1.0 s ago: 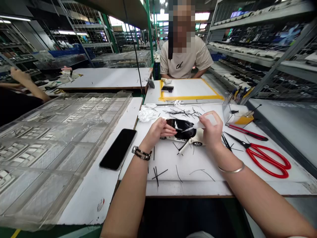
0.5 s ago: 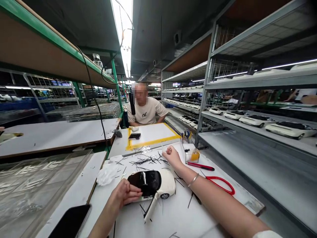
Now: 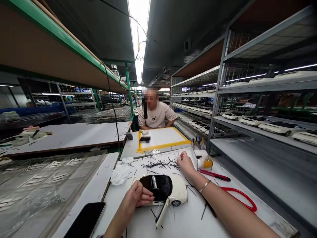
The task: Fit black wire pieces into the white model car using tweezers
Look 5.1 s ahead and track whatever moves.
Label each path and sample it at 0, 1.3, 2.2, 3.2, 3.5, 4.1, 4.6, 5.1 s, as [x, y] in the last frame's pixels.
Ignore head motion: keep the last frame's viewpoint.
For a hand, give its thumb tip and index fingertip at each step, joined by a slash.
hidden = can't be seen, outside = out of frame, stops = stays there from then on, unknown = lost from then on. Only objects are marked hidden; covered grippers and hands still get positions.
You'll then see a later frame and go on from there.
black metal tweezers: [210, 208] [208, 199] [167, 178] [171, 181] [172, 181] [173, 186] stops
left hand: [143, 183]/[141, 194] [141, 182]/[140, 194] [147, 200]/[140, 206] [152, 209]/[143, 210] [150, 196]/[147, 189] [154, 197]/[152, 186] stops
right hand: [177, 158]/[179, 157] [208, 190]/[208, 194] [160, 182]/[169, 181] [161, 187]/[168, 187] [163, 190]/[169, 189] [166, 194]/[170, 192] stops

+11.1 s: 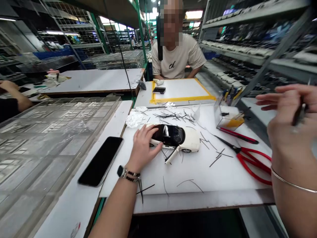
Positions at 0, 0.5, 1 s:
black metal tweezers: [300, 111] [263, 119] [242, 176]
left hand: [160, 143]/[158, 129] [163, 151]/[152, 138] [164, 152]/[153, 141]
right hand: [275, 99]/[270, 91] [251, 111]/[251, 106] [205, 155]/[210, 150]

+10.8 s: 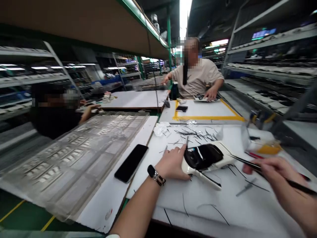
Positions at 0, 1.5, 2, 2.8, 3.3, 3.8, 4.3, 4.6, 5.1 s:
white model car with black roof: [207, 157] [209, 162] [202, 164] [208, 157] stops
black metal tweezers: hidden hidden hidden [245, 169] [230, 194] [231, 173] [233, 153] [238, 154] [246, 162]
left hand: [191, 181]/[187, 145] [200, 187]/[190, 150] [202, 187]/[190, 152] [198, 183]/[191, 149] [198, 182]/[190, 149] [197, 181]/[190, 150] [199, 183]/[192, 150] [199, 183]/[192, 150] [202, 178]/[191, 147]

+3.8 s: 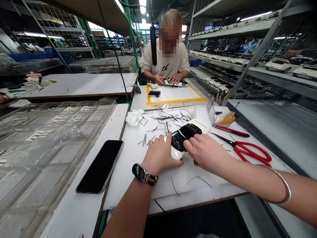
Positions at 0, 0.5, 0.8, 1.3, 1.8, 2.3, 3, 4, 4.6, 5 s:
black metal tweezers: [211, 146] [211, 128] [215, 127] [223, 133] [244, 143] [247, 125] hidden [195, 107] [258, 146] [260, 164]
thin black wire piece: hidden hidden hidden [200, 147] [210, 146] [210, 127] [204, 152] hidden hidden [214, 145]
left hand: [183, 162]/[171, 134] [184, 163]/[173, 133] [184, 163]/[173, 133] [187, 158]/[172, 131] [194, 141]/[198, 140] [199, 142]/[198, 146] [204, 149]/[202, 151] [207, 149]/[201, 149] [205, 144]/[206, 144] [206, 142]/[207, 143]
right hand: [194, 154]/[192, 151] [199, 137]/[207, 134] [200, 138]/[208, 134] [209, 144]/[216, 140] [222, 148]/[231, 148] [223, 124]/[227, 125] [184, 111]/[187, 110] [187, 106]/[193, 108] [240, 138]/[249, 143] [242, 154]/[252, 160]

